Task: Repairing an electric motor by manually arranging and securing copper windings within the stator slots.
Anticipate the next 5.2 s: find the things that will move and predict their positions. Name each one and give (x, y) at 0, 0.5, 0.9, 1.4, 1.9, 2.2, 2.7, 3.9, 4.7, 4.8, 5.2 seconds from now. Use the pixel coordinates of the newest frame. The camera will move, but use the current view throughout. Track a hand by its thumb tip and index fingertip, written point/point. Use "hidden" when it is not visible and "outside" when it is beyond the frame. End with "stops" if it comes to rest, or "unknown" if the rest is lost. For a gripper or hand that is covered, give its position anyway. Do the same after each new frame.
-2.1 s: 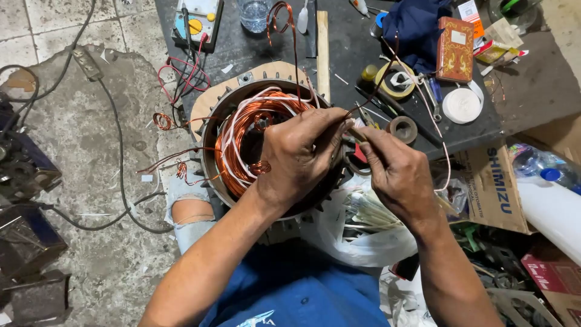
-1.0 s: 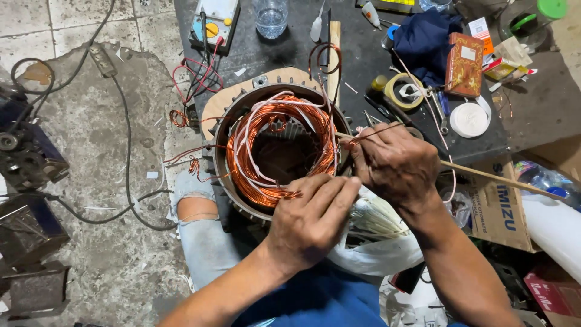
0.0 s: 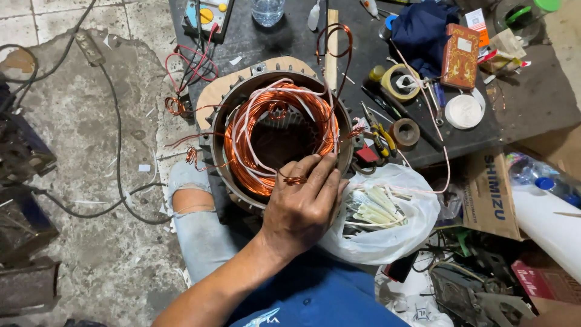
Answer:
motor stator with copper windings: (281, 140) (284, 142) (280, 137) (283, 136) (286, 136) (288, 138) (287, 140) (291, 131) stops
thin bamboo stick: (439, 176) (441, 174) (447, 156) (444, 173) hidden hidden hidden (374, 112) stops
left hand: (346, 178)/(338, 167) (342, 178)/(334, 173) (338, 180)/(332, 176) (337, 181)/(333, 171) (338, 181)/(334, 172) (337, 181)/(336, 175) (339, 184)/(342, 157) (328, 159)/(338, 116) (324, 150)/(329, 133) (324, 152)/(329, 134) (320, 148)/(324, 111)
right hand: (474, 140)/(460, 150) (357, 142)/(386, 144) (347, 124)/(370, 140) (396, 152)/(389, 166) (538, 77)/(517, 86) (371, 123)/(360, 109) (353, 138)/(347, 109) (436, 123)/(439, 87) (382, 106)/(372, 92) (377, 109)/(365, 95) (366, 123)/(340, 114)

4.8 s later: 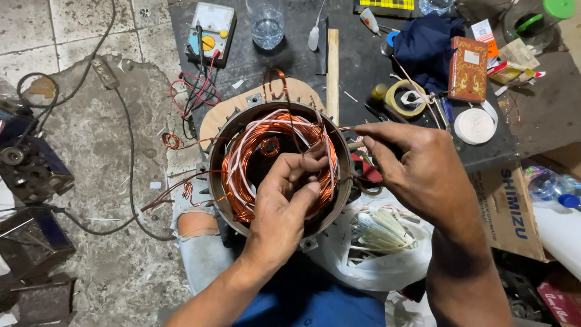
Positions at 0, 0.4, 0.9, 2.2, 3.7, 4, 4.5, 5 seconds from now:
left hand: (315, 190)/(320, 172) (310, 189)/(314, 150) (314, 175)/(316, 149) (260, 252)/(260, 231) (214, 216)/(208, 204) (272, 248)/(270, 225) (303, 236)/(308, 227) (310, 245)/(317, 229)
right hand: (371, 146)/(358, 130) (362, 157)/(334, 147) (350, 165)/(323, 154) (334, 202)/(333, 198) (290, 257)/(286, 237) (266, 264)/(272, 250) (272, 273)/(272, 257) (278, 279)/(283, 276)

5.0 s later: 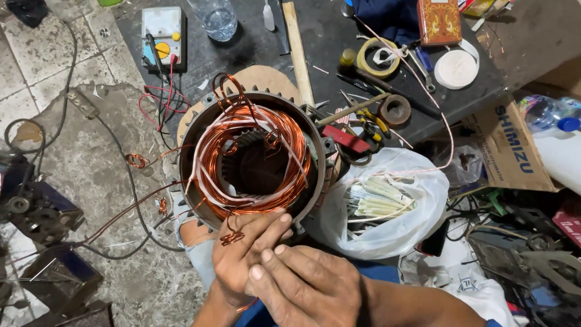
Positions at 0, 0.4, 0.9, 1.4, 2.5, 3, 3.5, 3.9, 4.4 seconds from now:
motor stator with copper windings: (252, 162) (252, 162) (252, 162) (252, 162) (252, 162) (252, 162) (261, 170) (269, 167) (263, 166)
left hand: (288, 237)/(290, 220) (272, 247)/(275, 246) (245, 250)/(249, 243) (228, 234)/(228, 223) (119, 248)/(108, 239) (120, 143)/(172, 111) (181, 137)/(207, 125) (196, 140)/(213, 128) (191, 154)/(207, 137)
right hand: (254, 278)/(255, 274) (273, 314)/(269, 312) (281, 216)/(276, 200) (276, 228)/(265, 212) (275, 229)/(280, 223) (317, 210)/(327, 140) (332, 166)/(336, 128) (342, 166)/(345, 135) (323, 157)/(333, 127)

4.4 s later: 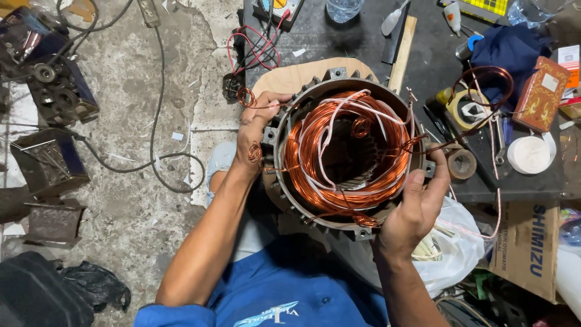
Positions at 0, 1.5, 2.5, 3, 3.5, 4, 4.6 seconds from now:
left hand: (275, 109)/(294, 100) (259, 166)/(264, 127) (253, 174)/(264, 136) (257, 190)/(249, 171) (289, 154)/(293, 140) (313, 186)/(333, 169) (330, 210)/(351, 188)
right hand: (419, 171)/(434, 147) (419, 135)/(422, 102) (419, 133)/(423, 100) (422, 130)/(427, 98) (423, 136)/(426, 104) (430, 138)/(440, 106) (362, 220)/(367, 202)

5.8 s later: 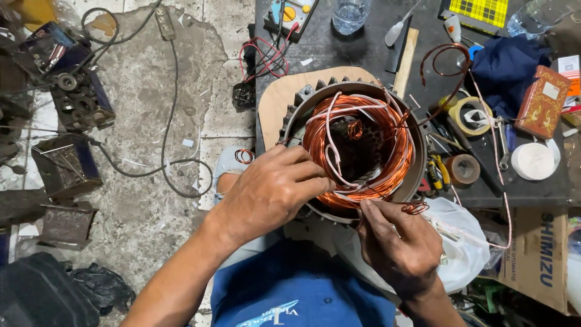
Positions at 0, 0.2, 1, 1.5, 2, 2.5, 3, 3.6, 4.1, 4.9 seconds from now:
left hand: (319, 186)/(327, 184) (324, 191)/(324, 189) (331, 212)/(327, 208) (330, 199)/(333, 185) (349, 209)/(357, 192) (373, 211)/(381, 194) (374, 220)/(396, 200) (248, 164)/(241, 145) (272, 180)/(271, 144) (279, 114)/(299, 92)
right hand: (367, 213)/(364, 201) (363, 211)/(356, 202) (362, 209)/(352, 197) (365, 215)/(352, 202) (364, 221)/(363, 208) (373, 223)/(377, 215) (373, 234)/(375, 228) (450, 139)/(425, 107) (436, 134)/(413, 108) (437, 192)/(434, 162)

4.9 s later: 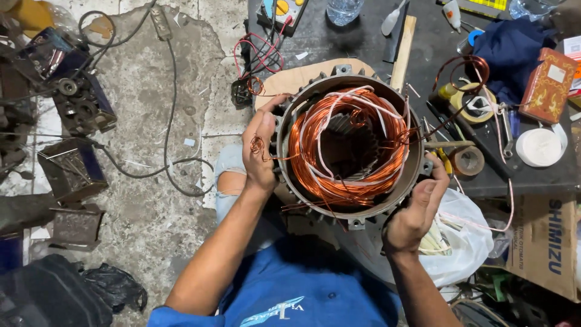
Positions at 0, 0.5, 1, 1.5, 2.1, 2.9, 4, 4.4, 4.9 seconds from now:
left hand: (266, 113)/(286, 90) (244, 151)/(260, 125) (263, 161)/(240, 133) (337, 215)/(337, 192) (337, 208)/(338, 199) (341, 202)/(344, 191) (350, 203)/(350, 189) (330, 205)/(339, 191) (305, 195)/(315, 181)
right hand: (433, 184)/(430, 153) (430, 183)/(427, 157) (430, 182)/(431, 158) (378, 204)/(382, 197) (366, 210)/(356, 196) (354, 217)/(352, 197) (378, 206)/(363, 202) (369, 214)/(360, 199) (370, 213)/(364, 207)

